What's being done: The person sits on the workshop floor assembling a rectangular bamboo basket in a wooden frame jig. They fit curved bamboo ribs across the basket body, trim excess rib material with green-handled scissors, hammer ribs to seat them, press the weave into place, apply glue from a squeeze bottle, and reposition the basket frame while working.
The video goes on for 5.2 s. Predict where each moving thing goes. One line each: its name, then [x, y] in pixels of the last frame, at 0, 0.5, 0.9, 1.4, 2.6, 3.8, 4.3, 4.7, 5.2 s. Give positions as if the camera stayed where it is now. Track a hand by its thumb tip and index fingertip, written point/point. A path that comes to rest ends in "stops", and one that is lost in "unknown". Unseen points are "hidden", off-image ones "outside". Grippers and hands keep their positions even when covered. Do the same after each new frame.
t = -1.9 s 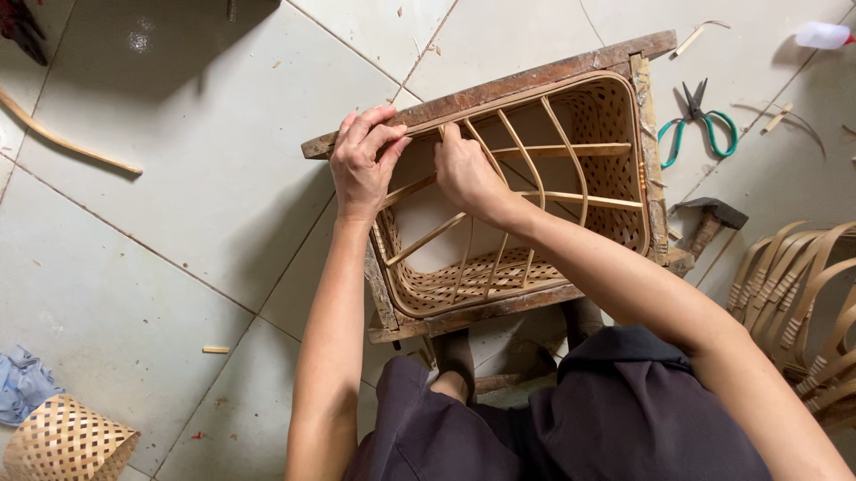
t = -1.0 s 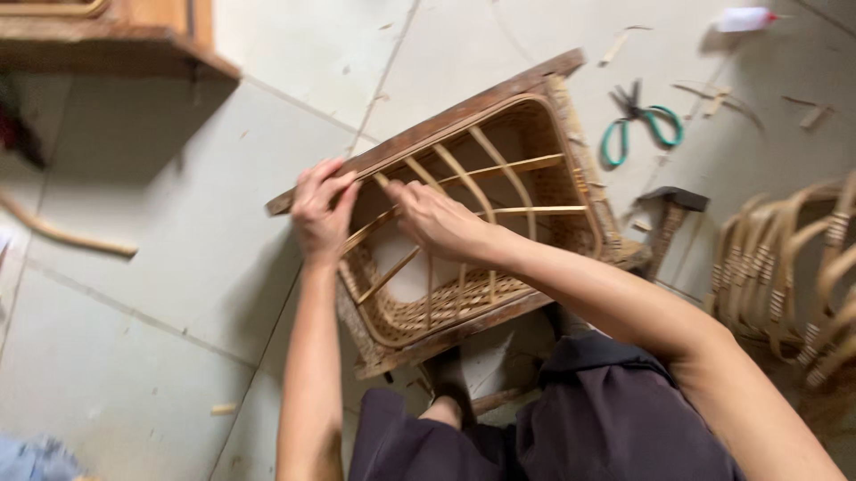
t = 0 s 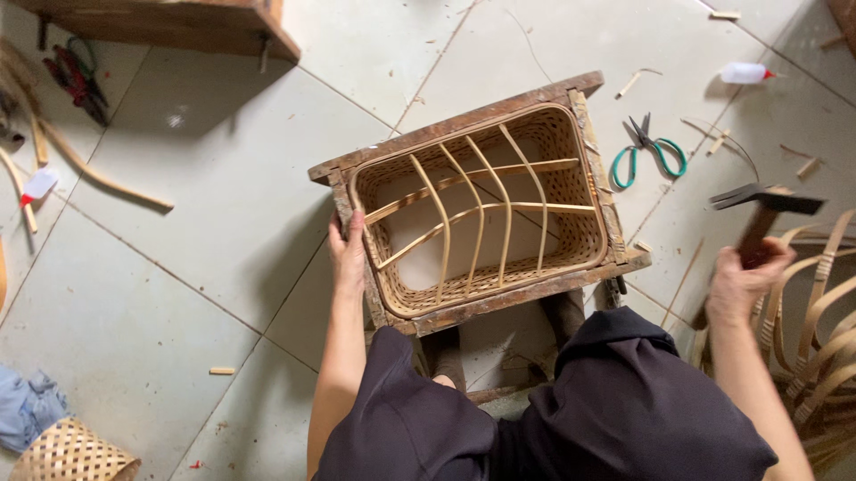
wooden-handled hammer: [750, 243] [515, 149] [414, 160] [447, 157] [469, 157] [528, 149] [590, 137] [629, 178] [603, 153]
left hand: [358, 214]/[344, 205] [359, 208]/[340, 200] [355, 211]/[336, 205] [363, 186]/[369, 154] [368, 170]/[366, 170] [364, 170]/[362, 170] stops
right hand: [724, 251]/[763, 240] [528, 172]/[518, 142] [416, 170]/[409, 143] [452, 174]/[451, 142] [474, 180]/[467, 140] [530, 170]/[527, 131] [597, 149]/[601, 110] [623, 201]/[632, 165] [604, 177]/[610, 140]

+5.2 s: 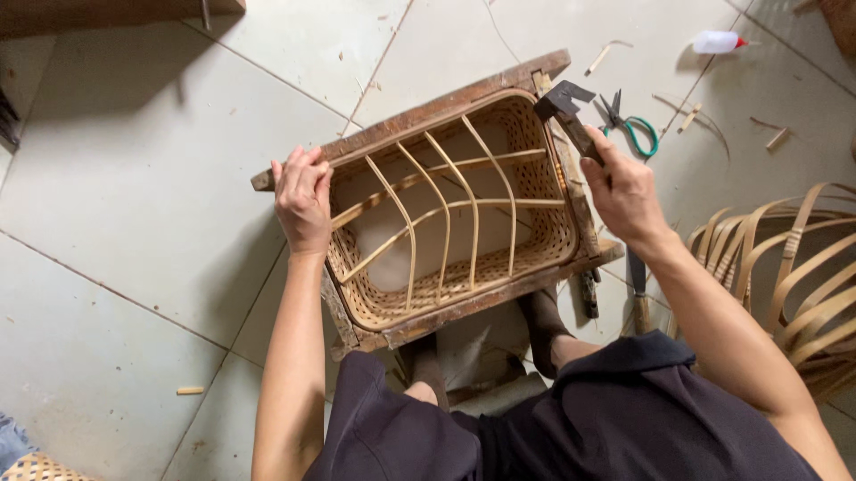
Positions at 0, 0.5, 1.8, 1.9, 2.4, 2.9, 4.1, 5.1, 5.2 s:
wooden-handled hammer: [583, 142] [635, 265] [430, 309] [422, 313] [389, 292] [355, 218] [650, 140] [637, 145] [637, 145]
woven bamboo basket in wooden frame jig: [441, 208] [436, 210] [446, 193] [446, 193] [447, 188] [444, 196] [437, 229] [440, 214] [439, 218]
left hand: [326, 169]/[323, 168] [326, 257]/[273, 221] [324, 284]/[321, 261] [315, 287]/[324, 263] [331, 283]/[326, 259] [357, 286]/[322, 260] [317, 279]/[312, 261] [353, 182]/[340, 146] [355, 190]/[341, 155]
right hand: [586, 165]/[591, 125] [634, 273]/[636, 242] [450, 322]/[416, 298] [446, 313]/[402, 299] [404, 300]/[371, 270] [366, 228]/[346, 195] [639, 143]/[656, 140] [492, 151]/[495, 126] [472, 166]/[478, 144]

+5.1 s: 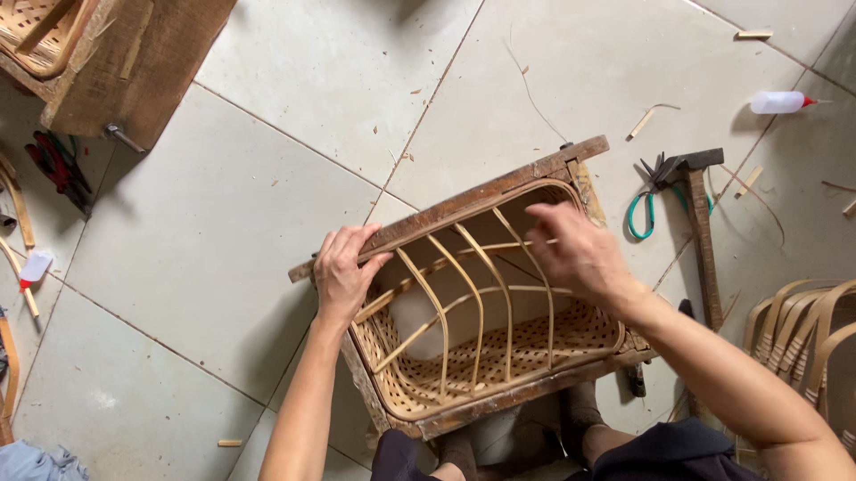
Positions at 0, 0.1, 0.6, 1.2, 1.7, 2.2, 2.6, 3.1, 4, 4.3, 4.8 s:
bunch of short curved bamboo ribs: [494, 294] [494, 294] [494, 295] [474, 305] [438, 310] [656, 269] [724, 241] [688, 273] [658, 291] stops
thin bamboo rim strip: hidden hidden hidden hidden hidden [453, 220] [448, 225] [447, 233] [447, 243] stops
left hand: [388, 258]/[376, 225] [390, 267]/[377, 234] [393, 253]/[376, 222] [393, 256]/[374, 225] [390, 257]/[375, 225] [409, 249]/[412, 241] [418, 240]/[415, 236] [416, 244]/[422, 237] [429, 271]/[431, 244] stops
right hand: [533, 232]/[536, 205] [511, 247]/[517, 222] [492, 237]/[503, 237] [434, 256]/[458, 253] [412, 267]/[425, 262] [656, 177]/[647, 187] [715, 195]/[737, 203] [660, 249]/[671, 252] [626, 167]/[630, 159] [642, 213]/[685, 180] [647, 220]/[673, 183]

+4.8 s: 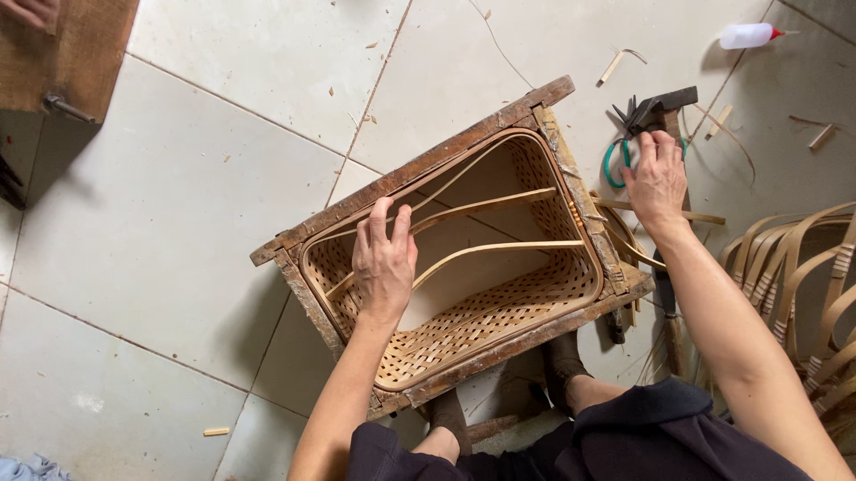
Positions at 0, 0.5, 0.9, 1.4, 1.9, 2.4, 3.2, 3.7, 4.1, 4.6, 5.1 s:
green-handled scissors: [627, 140] [633, 153] [631, 159] [676, 172] [570, 150] [558, 153] [559, 145] [554, 142] [543, 147] [549, 146] [536, 146]
left hand: [407, 235]/[401, 206] [406, 235]/[402, 205] [409, 234]/[403, 206] [426, 238]/[418, 202] stops
right hand: [620, 168]/[644, 127] [633, 178]/[645, 162] [622, 181]/[640, 164] [655, 193]/[662, 175] [548, 168]/[564, 120] [544, 165]/[572, 125] [524, 163]/[520, 115] [529, 164]/[515, 114] [516, 161]/[508, 119] [537, 167]/[536, 115] [531, 166]/[523, 117]

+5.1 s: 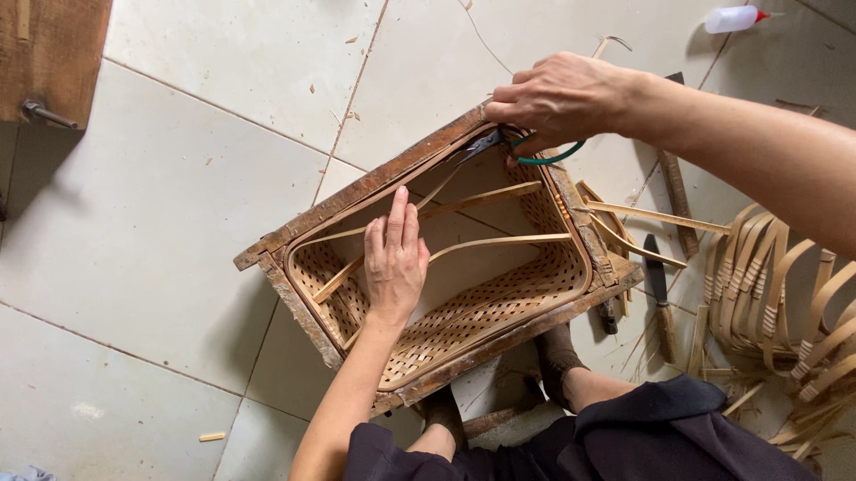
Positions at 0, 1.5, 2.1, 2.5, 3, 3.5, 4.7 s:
green-handled scissors: [510, 135] [475, 139] [489, 139] [489, 138] [468, 141] [469, 141] [445, 166]
right hand: [518, 158]/[508, 109] [484, 147]/[483, 121] [508, 154]/[498, 114] [504, 155]/[500, 112] [478, 153]/[476, 122] [468, 138]/[471, 123] [447, 155]/[442, 141]

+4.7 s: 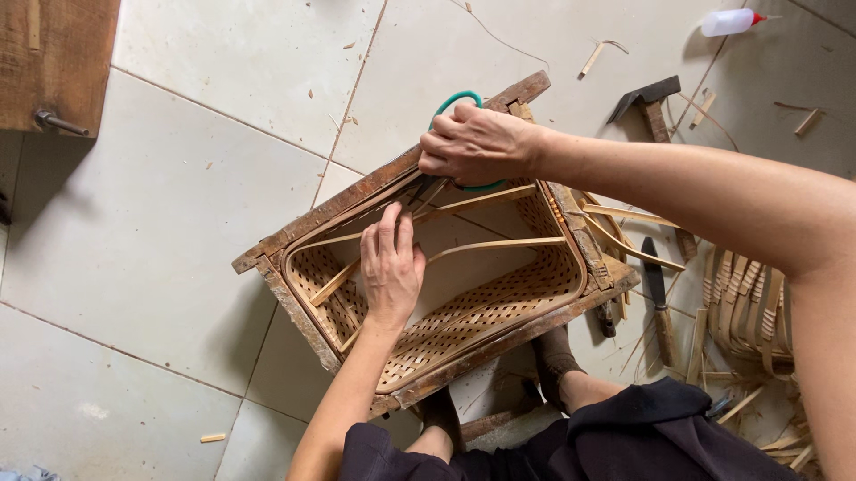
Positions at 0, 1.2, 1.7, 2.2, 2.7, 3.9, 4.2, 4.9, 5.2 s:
green-handled scissors: [441, 174] [436, 172] [427, 176] [429, 173] [429, 178] [437, 173] [419, 179] [440, 177] [440, 179]
thin bamboo rim strip: [405, 219] [401, 224] [401, 225] [400, 224] [399, 224] [387, 231] stops
right hand: [443, 163]/[438, 149] [439, 176]/[442, 147] [430, 168]/[437, 151] [427, 166]/[439, 147] [426, 170]/[438, 150] [452, 191]/[438, 142] [434, 191]/[426, 152] [451, 195]/[443, 153] [447, 197]/[436, 150]

